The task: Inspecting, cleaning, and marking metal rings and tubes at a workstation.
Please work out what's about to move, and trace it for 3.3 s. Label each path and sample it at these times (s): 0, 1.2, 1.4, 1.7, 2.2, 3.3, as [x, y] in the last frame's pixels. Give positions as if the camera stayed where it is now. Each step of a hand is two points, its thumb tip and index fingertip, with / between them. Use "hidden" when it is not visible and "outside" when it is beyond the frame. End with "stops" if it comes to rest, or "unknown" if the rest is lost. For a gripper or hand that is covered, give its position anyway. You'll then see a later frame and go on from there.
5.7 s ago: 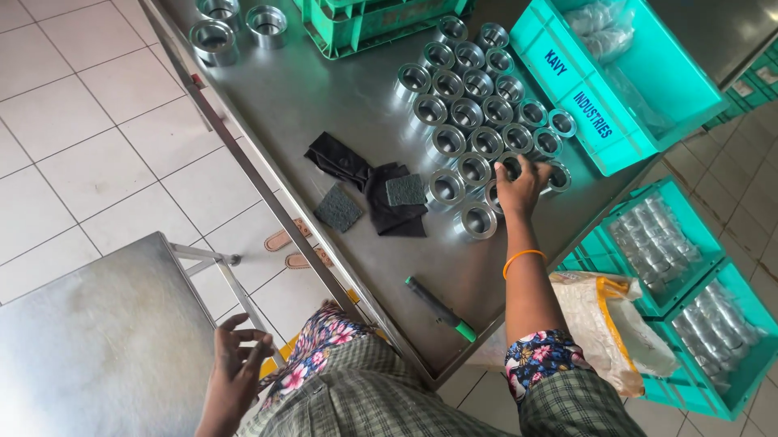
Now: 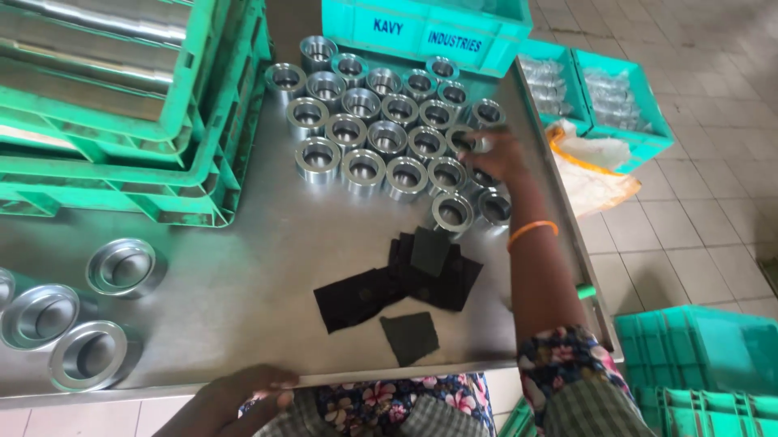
shiny metal ring: [475, 143] [317, 232] [312, 230] [316, 230] [292, 222] outside
left hand: [275, 425]/[287, 405] [302, 196]/[336, 194] [298, 190]/[334, 193] [298, 189]/[337, 194] [279, 216]/[274, 196] outside
right hand: [465, 154]/[474, 136] [316, 259]/[344, 214] [320, 259]/[342, 200] [321, 257]/[337, 194] [330, 253]/[339, 201] [345, 247]/[339, 223]

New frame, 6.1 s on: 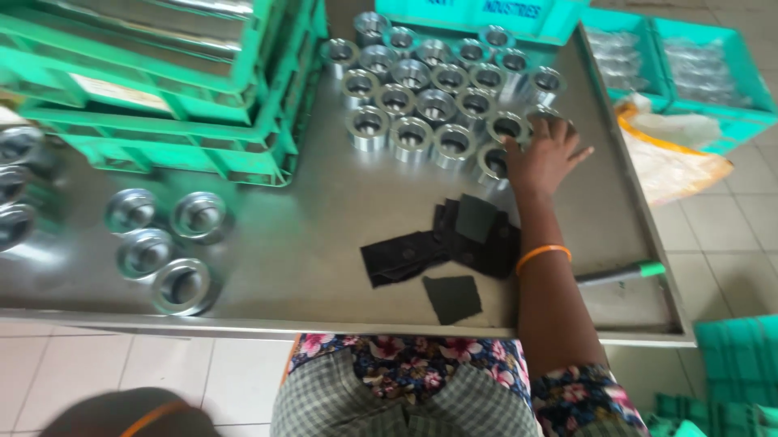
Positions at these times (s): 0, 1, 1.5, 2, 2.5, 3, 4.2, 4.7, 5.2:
shiny metal ring: [367, 127] [355, 188] [289, 238] [74, 249] [75, 216] [52, 193] stops
shiny metal ring: [452, 146] [452, 146] [452, 146] [452, 146] [452, 146] [444, 176] [409, 186] stops
left hand: [391, 413]/[414, 380] [360, 219]/[364, 195] [294, 277]/[298, 243] [108, 247]/[77, 253] [94, 235]/[78, 210] [17, 236]/[20, 211] [403, 213]/[399, 195] [406, 216]/[405, 198] [408, 219]/[404, 197]
right hand: [501, 142]/[532, 118] [473, 168]/[478, 152] [450, 184]/[455, 176] [453, 188]/[457, 181] [444, 196]/[447, 185] [416, 214]/[419, 177] [412, 197]/[404, 175] [412, 193]/[401, 168] [410, 195]/[400, 166]

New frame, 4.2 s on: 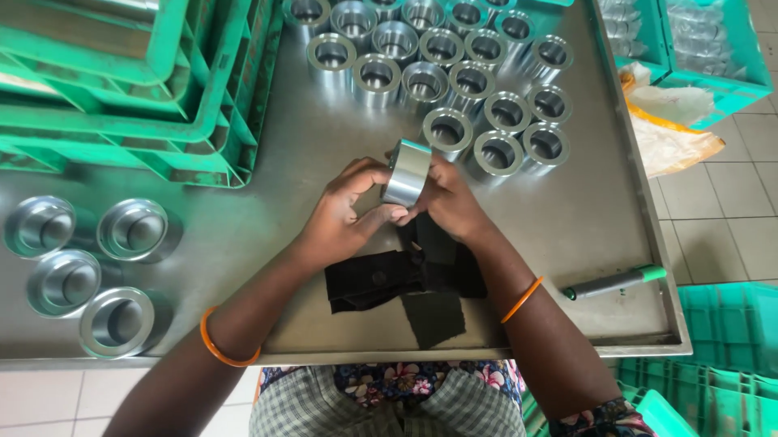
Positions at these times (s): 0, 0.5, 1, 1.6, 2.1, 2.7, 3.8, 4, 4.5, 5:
shiny metal ring: [407, 174] [409, 182] [411, 181] [412, 178] [401, 185] [391, 177] [345, 194] [339, 186] [299, 177] [299, 177]
shiny metal ring: [446, 131] [446, 131] [446, 131] [446, 131] [446, 131] [446, 131] [446, 131] [445, 136] [394, 199] [407, 194]
left hand: [401, 209]/[396, 187] [405, 215]/[404, 192] [408, 220]/[403, 192] [408, 218]/[405, 190] [401, 213]/[403, 193] [357, 159]/[382, 169] [339, 161]/[348, 119] [365, 198]/[356, 141] [356, 169]/[368, 179] [414, 242]/[408, 209]
right hand: [409, 183]/[399, 154] [410, 180]/[397, 149] [408, 182]/[396, 147] [407, 187]/[399, 150] [410, 186]/[400, 143] [413, 155]/[394, 151] [381, 223]/[381, 223] [422, 175]/[427, 143] [411, 192]/[392, 157] [400, 191]/[393, 167]

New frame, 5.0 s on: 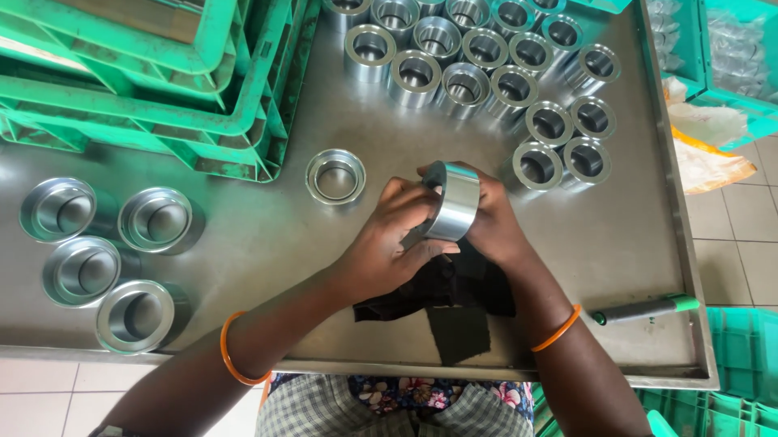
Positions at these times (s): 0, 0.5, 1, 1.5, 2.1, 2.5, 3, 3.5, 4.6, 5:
shiny metal ring: [452, 202] [443, 197] [446, 198] [440, 197] [436, 200] [393, 170] [428, 185] [383, 175] [338, 164] [336, 134]
shiny metal ring: [537, 168] [537, 168] [537, 168] [537, 168] [537, 168] [537, 168] [537, 168] [537, 168] [534, 161] [492, 159]
left hand: [454, 254]/[450, 217] [443, 249]/[444, 209] [445, 250]/[445, 208] [439, 248]/[440, 203] [433, 234]/[439, 206] [352, 144]/[381, 159] [399, 172]/[421, 182] [321, 138]/[394, 132] [368, 203]/[360, 126] [365, 189]/[354, 109]
right hand: [437, 194]/[432, 167] [442, 195]/[432, 157] [436, 198]/[432, 157] [438, 193]/[435, 151] [440, 197]/[434, 157] [422, 188]/[419, 136] [415, 190]/[421, 157] [417, 224]/[405, 192] [501, 176]/[521, 142] [483, 175]/[477, 138]

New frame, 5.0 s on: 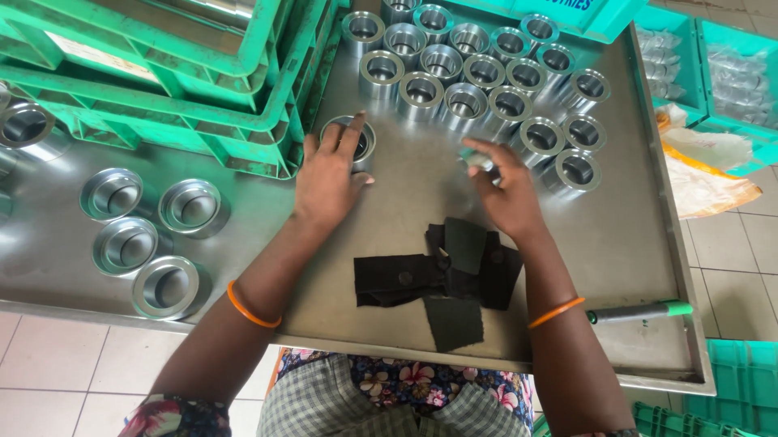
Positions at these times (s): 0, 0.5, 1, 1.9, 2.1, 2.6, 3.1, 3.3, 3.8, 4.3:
shiny metal ring: [480, 161] [441, 187] [441, 181] [431, 182] [424, 184] [439, 212] [445, 238] [447, 239] [446, 237] [445, 244]
dark green scouring pad: [464, 245] [464, 245] [464, 245] [464, 245] [464, 245] [464, 245] [506, 189] [459, 223] [446, 207] hidden
left hand: [370, 187]/[363, 116] [442, 227]/[440, 205] [440, 227]/[440, 202] [437, 228]/[435, 195] [433, 227]/[430, 189] [444, 252]/[445, 220] [458, 271]/[459, 245] [458, 270]/[460, 244] [446, 265]/[452, 242] [443, 269]/[445, 246]
right hand: [474, 177]/[468, 144] [445, 189]/[434, 160] [445, 192]/[432, 159] [433, 196]/[424, 166] [431, 199]/[418, 193] [458, 240]/[457, 205] [500, 164]/[496, 170] [458, 197]/[446, 210] [445, 177]/[420, 196] [411, 198]/[396, 193]

